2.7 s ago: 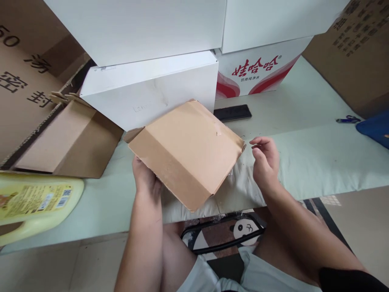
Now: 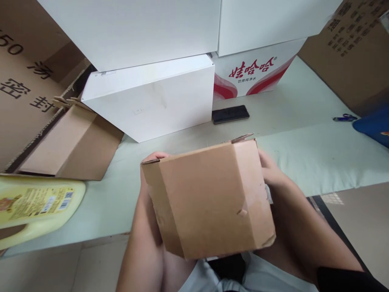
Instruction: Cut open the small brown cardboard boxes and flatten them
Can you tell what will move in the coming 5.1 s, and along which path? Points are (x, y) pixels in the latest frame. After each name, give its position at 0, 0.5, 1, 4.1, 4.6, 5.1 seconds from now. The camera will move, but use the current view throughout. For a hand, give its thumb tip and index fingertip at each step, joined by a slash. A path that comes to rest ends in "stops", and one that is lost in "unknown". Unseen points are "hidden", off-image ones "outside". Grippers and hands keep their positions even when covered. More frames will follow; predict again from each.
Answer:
small brown cardboard box: (208, 199) (228, 211) (231, 208) (225, 211) (205, 165) (204, 161)
left hand: (169, 159)/(165, 160) (134, 160)/(167, 154) (171, 171)/(180, 152) (189, 166)/(176, 167) (163, 146)/(163, 151) (163, 144)/(162, 148)
right hand: (237, 169)/(236, 150) (246, 148)/(251, 137) (245, 145)/(244, 143) (244, 152)/(244, 141) (278, 138)/(249, 144) (256, 142)/(256, 142)

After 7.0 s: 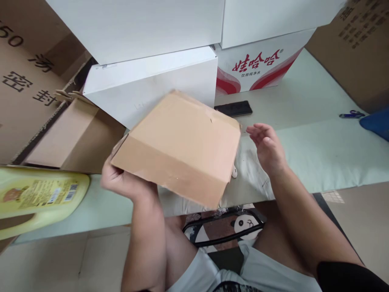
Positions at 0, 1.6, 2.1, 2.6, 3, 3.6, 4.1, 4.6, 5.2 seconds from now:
small brown cardboard box: hidden (203, 125) (214, 143) (211, 151) (206, 149) (210, 147) (204, 145) (203, 141) (203, 142)
right hand: (259, 139)/(252, 129) (228, 163)/(235, 134) (246, 143)/(246, 140) (258, 134)/(241, 139) (239, 156)/(239, 131) (255, 142)/(237, 135) (239, 162)/(236, 130) (230, 149)/(227, 150) (229, 155)/(226, 146)

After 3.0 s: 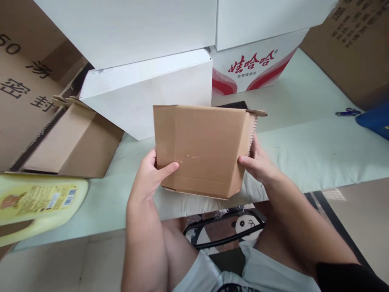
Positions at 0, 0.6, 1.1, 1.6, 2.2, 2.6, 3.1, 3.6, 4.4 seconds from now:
small brown cardboard box: (204, 150) (208, 149) (201, 146) (201, 143) (201, 143) (203, 139) (200, 137) (199, 144) (200, 146)
left hand: (179, 162)/(167, 148) (175, 158)/(169, 145) (176, 157)/(166, 144) (181, 149)/(177, 149) (173, 144)/(174, 149) (188, 161)/(186, 151) (173, 148)/(172, 143) unknown
right hand: (236, 157)/(236, 132) (251, 142)/(234, 136) (236, 163)/(233, 131) (227, 150)/(225, 151) (227, 156)/(224, 146) (233, 146)/(230, 142) (233, 145)/(229, 140) (234, 143)/(231, 139) (227, 154)/(222, 142)

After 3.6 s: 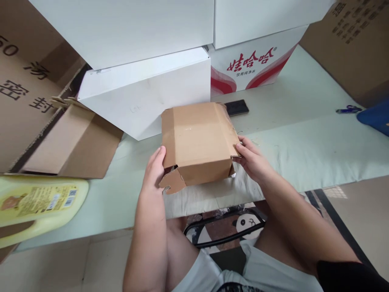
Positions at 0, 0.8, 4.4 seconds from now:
small brown cardboard box: (198, 144) (199, 145) (223, 162)
right hand: (233, 142)/(230, 138) (226, 153)/(221, 141) unknown

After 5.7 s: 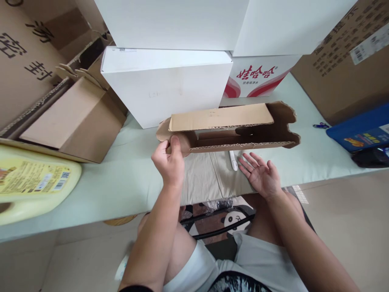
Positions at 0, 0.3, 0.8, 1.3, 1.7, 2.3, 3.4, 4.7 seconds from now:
small brown cardboard box: (226, 130) (230, 146) (215, 166) (208, 156) (222, 151) (233, 177) (228, 181) (254, 156)
left hand: (176, 134)/(172, 155) (171, 133)/(170, 149) (169, 134)/(163, 145) (171, 132)/(162, 140) (170, 143)/(178, 143) (208, 145)/(203, 140) (175, 132)/(175, 148) (201, 167)/(200, 118)

